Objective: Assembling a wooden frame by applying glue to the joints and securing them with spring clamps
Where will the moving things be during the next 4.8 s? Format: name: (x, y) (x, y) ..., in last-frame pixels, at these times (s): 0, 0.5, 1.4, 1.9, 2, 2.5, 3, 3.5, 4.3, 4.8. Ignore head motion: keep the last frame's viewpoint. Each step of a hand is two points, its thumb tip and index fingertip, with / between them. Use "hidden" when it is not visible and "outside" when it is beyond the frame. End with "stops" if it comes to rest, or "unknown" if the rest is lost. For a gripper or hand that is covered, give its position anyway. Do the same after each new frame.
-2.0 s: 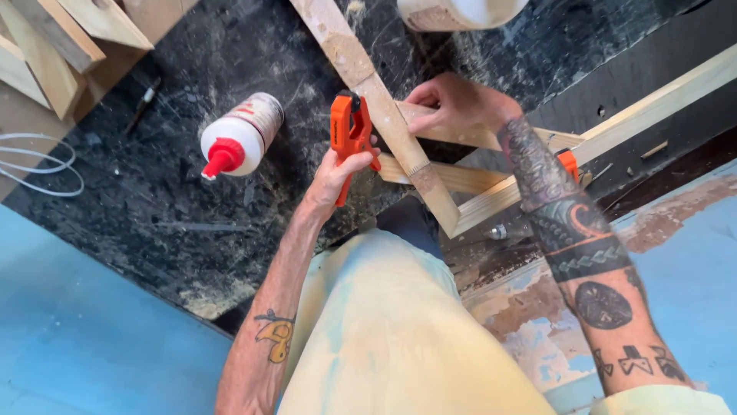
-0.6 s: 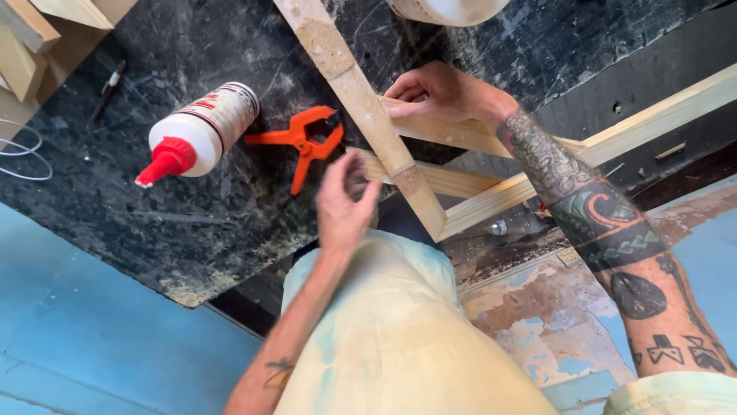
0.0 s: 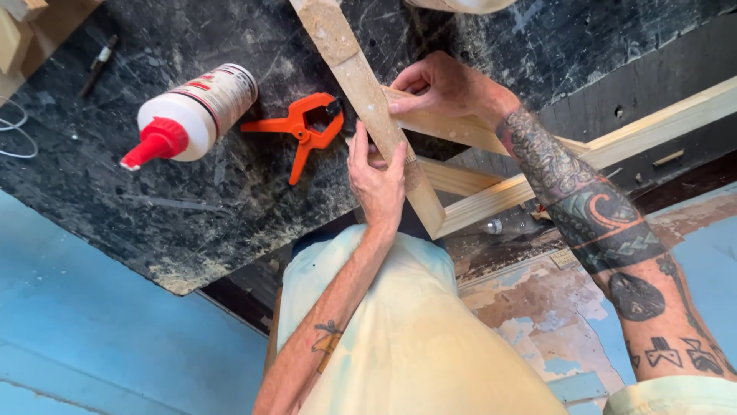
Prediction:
orange spring clamp: (299, 131) (299, 131) (299, 131) (299, 131) (299, 131) (310, 128) (302, 140) (324, 152) (333, 160) (355, 142)
left hand: (403, 145)/(359, 121) (406, 144)/(359, 122) (379, 129)/(376, 112) (372, 118)/(373, 114) (374, 118)/(365, 114) (331, 160)/(297, 101) (308, 173)/(289, 118) (312, 176)/(316, 150) (323, 184)/(317, 157) (347, 166)/(337, 140)
right hand: (390, 112)/(385, 108) (390, 113)/(389, 111) (397, 115)/(401, 122) (397, 122)/(410, 124) (398, 127)/(409, 122) (404, 139)/(424, 126) (406, 146)/(427, 131) (414, 152)/(417, 139) (407, 152)/(420, 135) (402, 151)/(405, 128)

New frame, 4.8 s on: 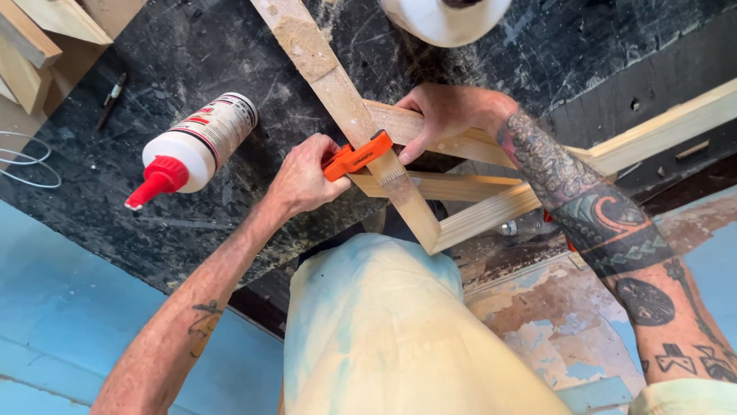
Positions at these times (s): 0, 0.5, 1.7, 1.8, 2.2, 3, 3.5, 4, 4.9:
left hand: (345, 183)/(334, 157) (346, 179)/(337, 154) (358, 171)/(357, 135) (349, 145)/(367, 104) (332, 129)/(358, 98) (347, 130)/(359, 111) (327, 134)/(359, 101) (521, 214)/(564, 142) (535, 205)/(568, 148)
right hand: (395, 169)/(398, 145) (398, 165)/(387, 122) (452, 206)/(452, 187) (419, 214)/(426, 189) (371, 206)/(418, 137) (375, 198)/(414, 118) (366, 200)/(422, 120) (624, 173)/(609, 168) (569, 137)/(581, 144)

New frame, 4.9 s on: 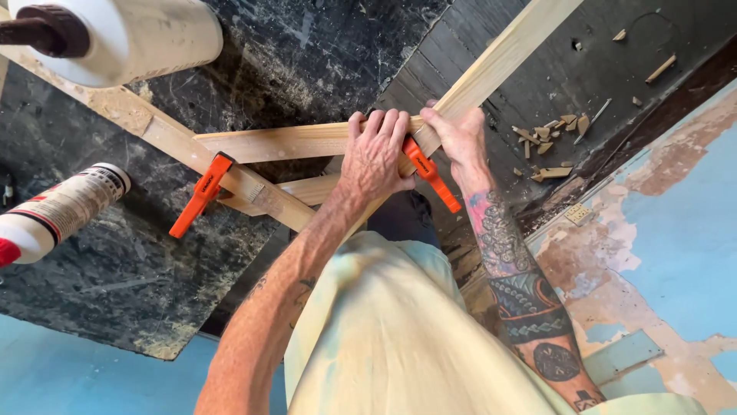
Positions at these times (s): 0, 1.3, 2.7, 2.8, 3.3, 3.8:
left hand: (406, 178)/(404, 116) (408, 179)/(397, 118) (413, 124)/(410, 121) (413, 123)/(410, 120) (366, 124)/(378, 100) outside/(83, 337)
right hand: (411, 105)/(440, 106) (430, 133)/(409, 113) (433, 144)/(432, 105) (430, 142)/(436, 105) (472, 151)/(472, 99) outside

